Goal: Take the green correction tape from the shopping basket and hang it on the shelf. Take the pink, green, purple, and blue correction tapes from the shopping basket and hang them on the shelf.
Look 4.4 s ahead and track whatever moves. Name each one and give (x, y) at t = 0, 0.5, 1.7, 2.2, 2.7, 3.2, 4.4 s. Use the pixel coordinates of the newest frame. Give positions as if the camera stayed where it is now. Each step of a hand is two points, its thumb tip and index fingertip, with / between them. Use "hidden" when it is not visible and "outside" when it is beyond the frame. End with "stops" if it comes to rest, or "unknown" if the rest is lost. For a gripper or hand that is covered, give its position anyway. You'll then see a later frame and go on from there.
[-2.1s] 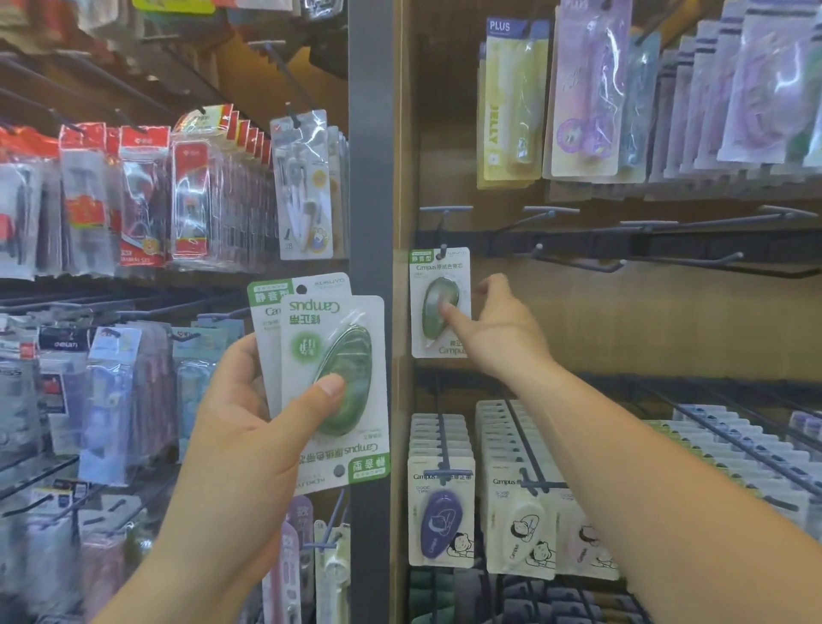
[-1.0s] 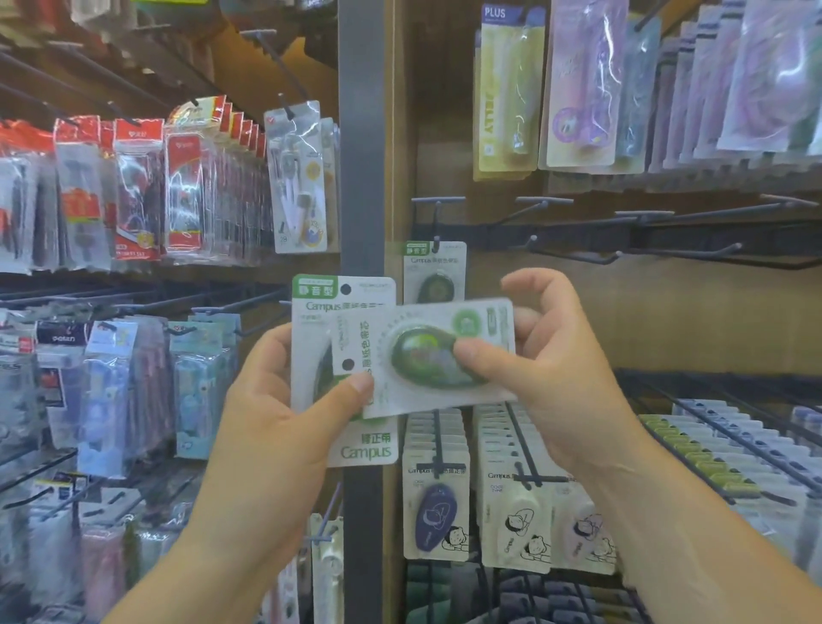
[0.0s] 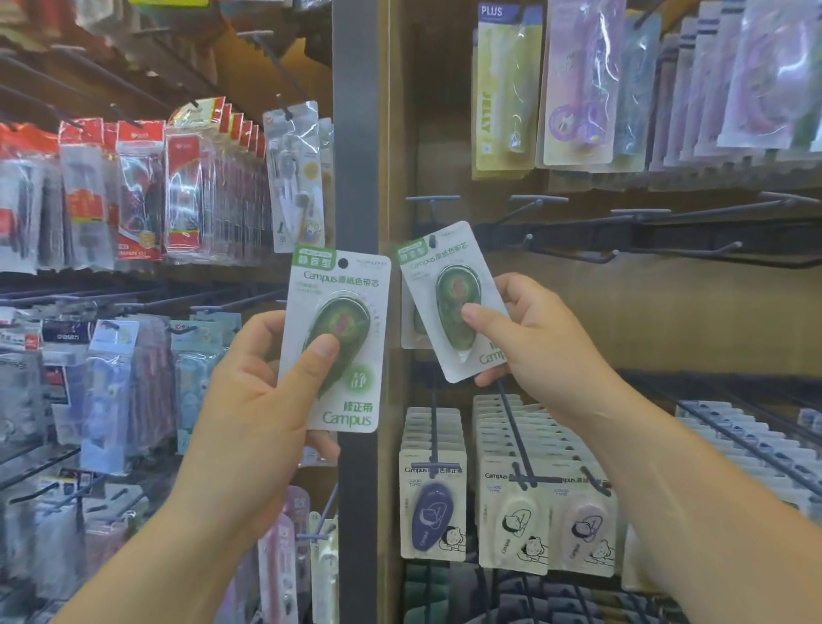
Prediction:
green correction tape pack: (456, 302) (472, 303) (486, 300) (468, 295) hidden hidden hidden
green correction tape pack: (334, 341) (428, 318) (451, 304) (447, 299) (458, 308) hidden hidden
left hand: (333, 345)/(334, 325) (415, 319)/(427, 318) (434, 319)/(450, 331) (430, 319)/(434, 329) (513, 442)/(467, 375) outside unknown
right hand: (466, 305)/(465, 295) (475, 309)/(470, 306) (480, 310)/(473, 319) (491, 321)/(471, 320) (645, 412)/(620, 408) outside outside

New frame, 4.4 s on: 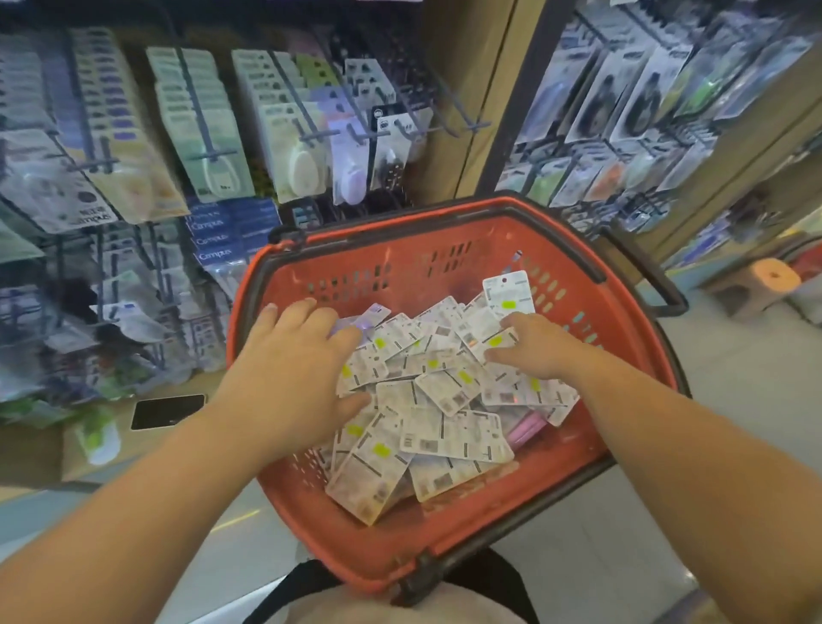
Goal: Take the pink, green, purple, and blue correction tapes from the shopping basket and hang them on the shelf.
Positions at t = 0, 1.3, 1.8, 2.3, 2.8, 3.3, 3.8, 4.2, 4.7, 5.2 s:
green correction tape pack: hidden (411, 329) (424, 311) (435, 296) (383, 307) (383, 301) (413, 272) (418, 264) (386, 281) (408, 289)
pink correction tape pack: (510, 301) (513, 298) (525, 308) (476, 330) (433, 341) (437, 337) (452, 316) (463, 319) (399, 313) (417, 314)
pink correction tape pack: hidden hidden hidden hidden (490, 317) (469, 302) (460, 305) (468, 301) (420, 333) (434, 343)
green correction tape pack: (450, 434) (450, 434) (450, 434) (450, 434) (450, 434) (450, 434) (450, 434) (450, 434) (460, 401) (436, 350)
left hand: (375, 396)/(358, 328) (429, 347)/(430, 326) (434, 322)/(433, 299) (469, 357)/(458, 314) (423, 349)/(405, 325) (421, 335)/(402, 314) (438, 308)/(441, 291) (450, 294)/(444, 280) (434, 324)/(402, 304) (444, 331)/(417, 310)
right hand: (482, 355)/(502, 326) (501, 320)/(504, 311) (510, 279)/(520, 282) (472, 281)/(467, 286) (492, 328)/(501, 314) (476, 293)/(488, 303) (474, 290)/(465, 267) (467, 294)/(457, 291) (517, 376)/(523, 362) (486, 319)/(487, 307)

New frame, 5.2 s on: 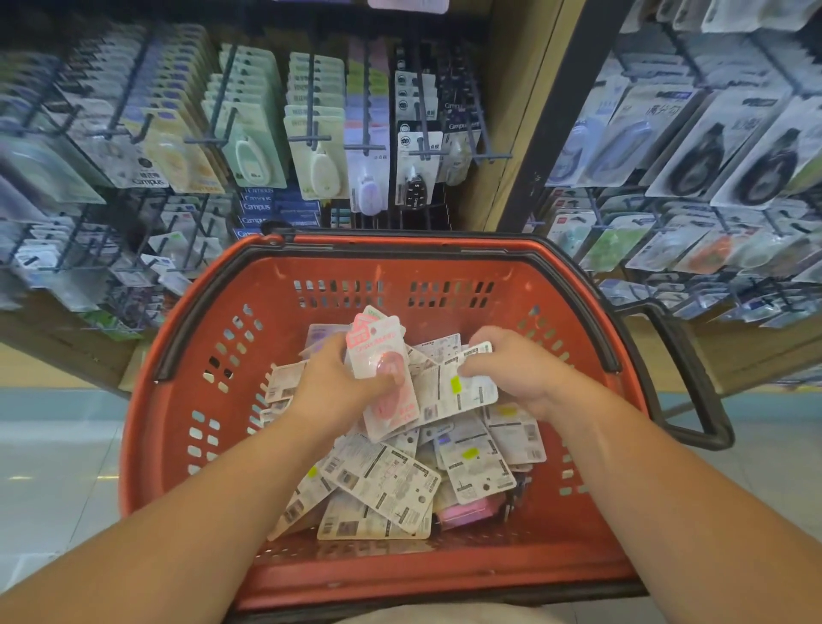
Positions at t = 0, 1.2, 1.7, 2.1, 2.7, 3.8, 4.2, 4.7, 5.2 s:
pink correction tape pack: (384, 378) (316, 315) (297, 316) (301, 318) (332, 320) (306, 326) (312, 324) (324, 310) (166, 265)
green correction tape pack: (450, 386) (363, 340) (343, 334) (347, 338) (376, 354) (331, 333) (337, 329) (372, 321) (130, 238)
purple correction tape pack: hidden (406, 413) (406, 413) (401, 409) (458, 368) (369, 346) (375, 346) (411, 346) (267, 268)
blue correction tape pack: hidden hidden hidden hidden hidden (461, 381) (461, 367) (470, 341) (373, 273)
left hand: (399, 370)/(377, 338) (376, 349)/(346, 313) (360, 338)/(321, 315) (361, 343)/(323, 322) (382, 363)/(358, 317) (377, 360)/(363, 335) (378, 361)/(371, 339) (410, 361)/(368, 309) (315, 290)/(255, 232)
right hand: (459, 371)/(464, 358) (429, 365)/(430, 340) (417, 394)/(418, 376) (432, 431)/(422, 372) (452, 330)/(461, 341) (487, 398)/(472, 356) (487, 358)/(471, 351) (460, 279)/(474, 289) (329, 272)/(336, 222)

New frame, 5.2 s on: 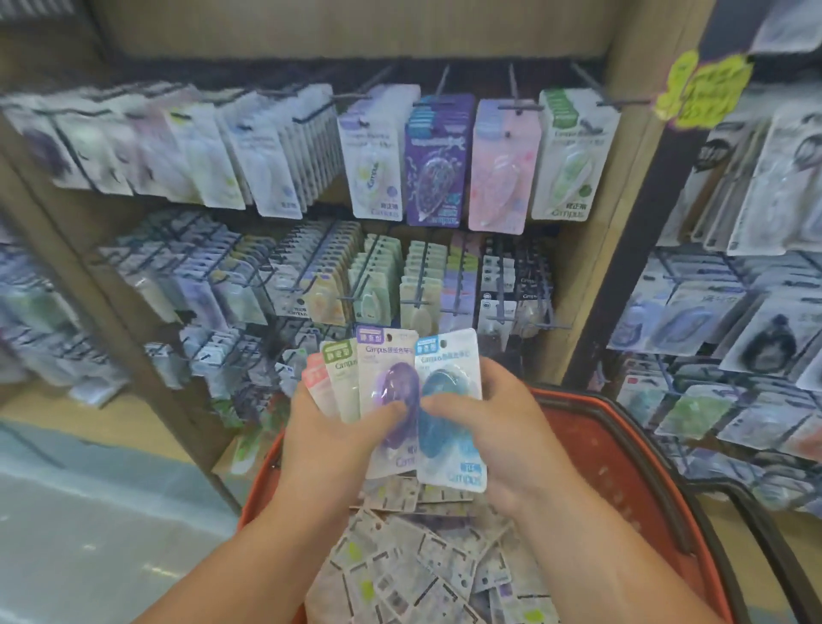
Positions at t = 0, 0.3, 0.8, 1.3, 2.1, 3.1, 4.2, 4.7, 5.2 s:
pink correction tape pack: (319, 383) (130, 321) outside outside outside outside outside outside outside
green correction tape pack: (343, 382) (146, 318) outside outside outside outside outside outside outside
purple correction tape pack: (389, 400) (193, 335) outside outside outside outside outside outside outside
blue correction tape pack: (450, 409) (284, 338) outside outside outside outside outside stops
left hand: (407, 415)/(373, 367) (225, 356)/(215, 300) outside outside outside outside outside outside outside
right hand: (419, 404)/(429, 370) (283, 311)/(278, 286) outside outside outside outside outside outside outside

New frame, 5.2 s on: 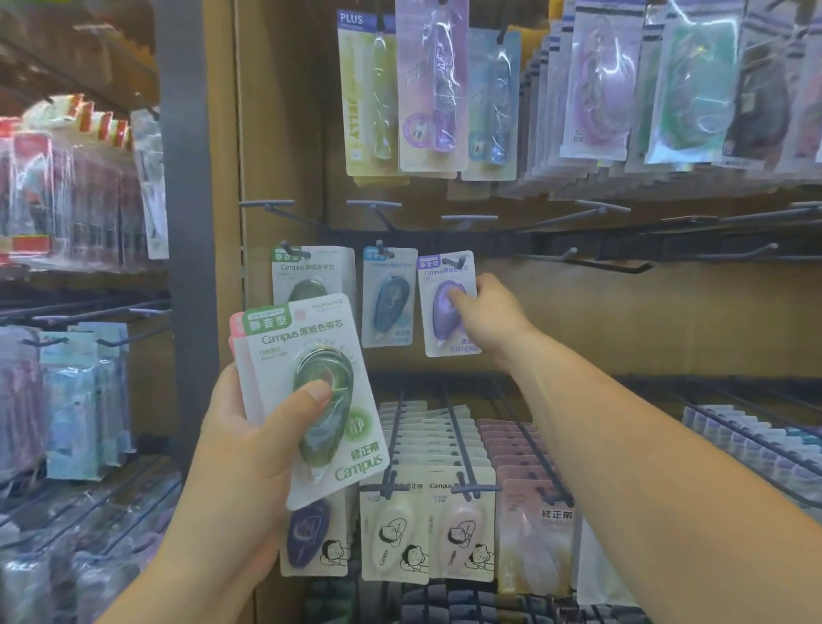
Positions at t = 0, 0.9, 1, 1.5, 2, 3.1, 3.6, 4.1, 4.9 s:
green correction tape pack: hidden hidden hidden hidden hidden hidden (218, 298) (199, 296) (410, 295)
pink correction tape pack: hidden hidden hidden hidden hidden (107, 324) (230, 400) (229, 398) (440, 391)
pink correction tape pack: (239, 340) (273, 394) (249, 394) (73, 390) (53, 396) (136, 390) (298, 345) (393, 352) (571, 326)
green correction tape pack: (317, 399) (352, 381) (334, 365) (298, 312) (297, 313) (311, 297) stops
left hand: (320, 396)/(309, 342) (299, 379)/(320, 342) (302, 378)/(292, 341) (95, 369)/(126, 328) (99, 370)/(115, 335) (194, 376)/(194, 333) (240, 395)/(247, 334) (228, 390)/(225, 338) (444, 378)/(422, 335)
right hand: (448, 285)/(459, 282) (353, 404)/(358, 368) (337, 387)/(338, 357) (299, 316)/(304, 297) (296, 308)/(304, 297) (167, 443)/(210, 390) (316, 379)/(329, 346) (409, 378)/(419, 341) (567, 350)/(581, 320)

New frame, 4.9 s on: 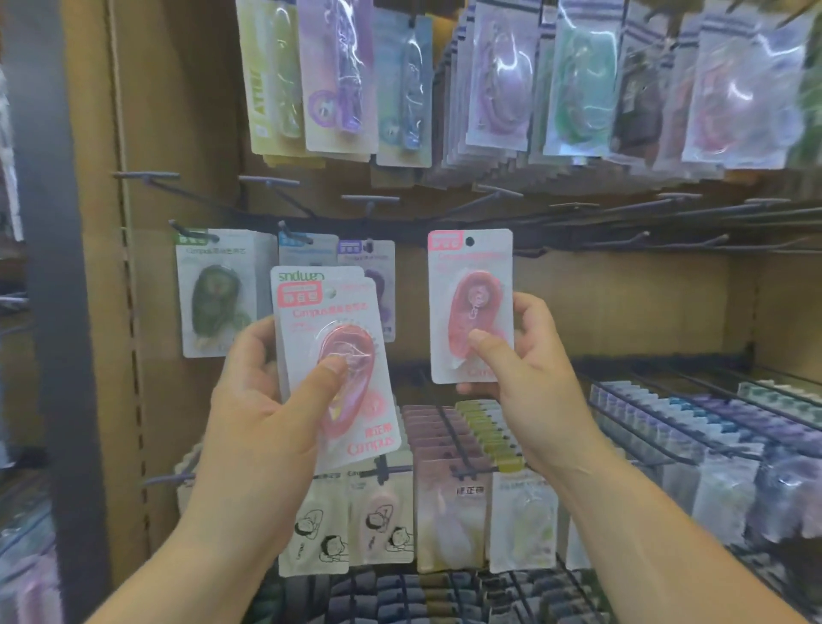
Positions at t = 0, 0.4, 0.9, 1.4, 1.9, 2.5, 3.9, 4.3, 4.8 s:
green correction tape pack: (306, 275) (295, 274) (314, 277) (324, 281) (339, 323) (370, 346) (326, 352) (309, 350) (211, 295)
pink correction tape pack: (339, 373) (331, 370) (346, 370) (349, 375) (396, 367) (451, 322) (444, 297) stops
pink correction tape pack: (471, 306) (477, 302) (480, 304) (437, 289) (415, 286) stops
left hand: (342, 360)/(321, 317) (330, 352)/(311, 314) (364, 357)/(323, 313) (356, 364)/(335, 317) (401, 365)/(366, 315) (372, 358)/(369, 315) (317, 361)/(300, 326) (292, 325)/(283, 296) (81, 330)/(33, 259)
right hand: (472, 330)/(484, 302) (477, 324)/(490, 295) (480, 319)/(494, 297) (430, 300)/(444, 286) (429, 337)/(420, 314) (460, 336)/(458, 305) (445, 300)/(457, 288) (336, 347)/(341, 326) (219, 308)/(217, 297)

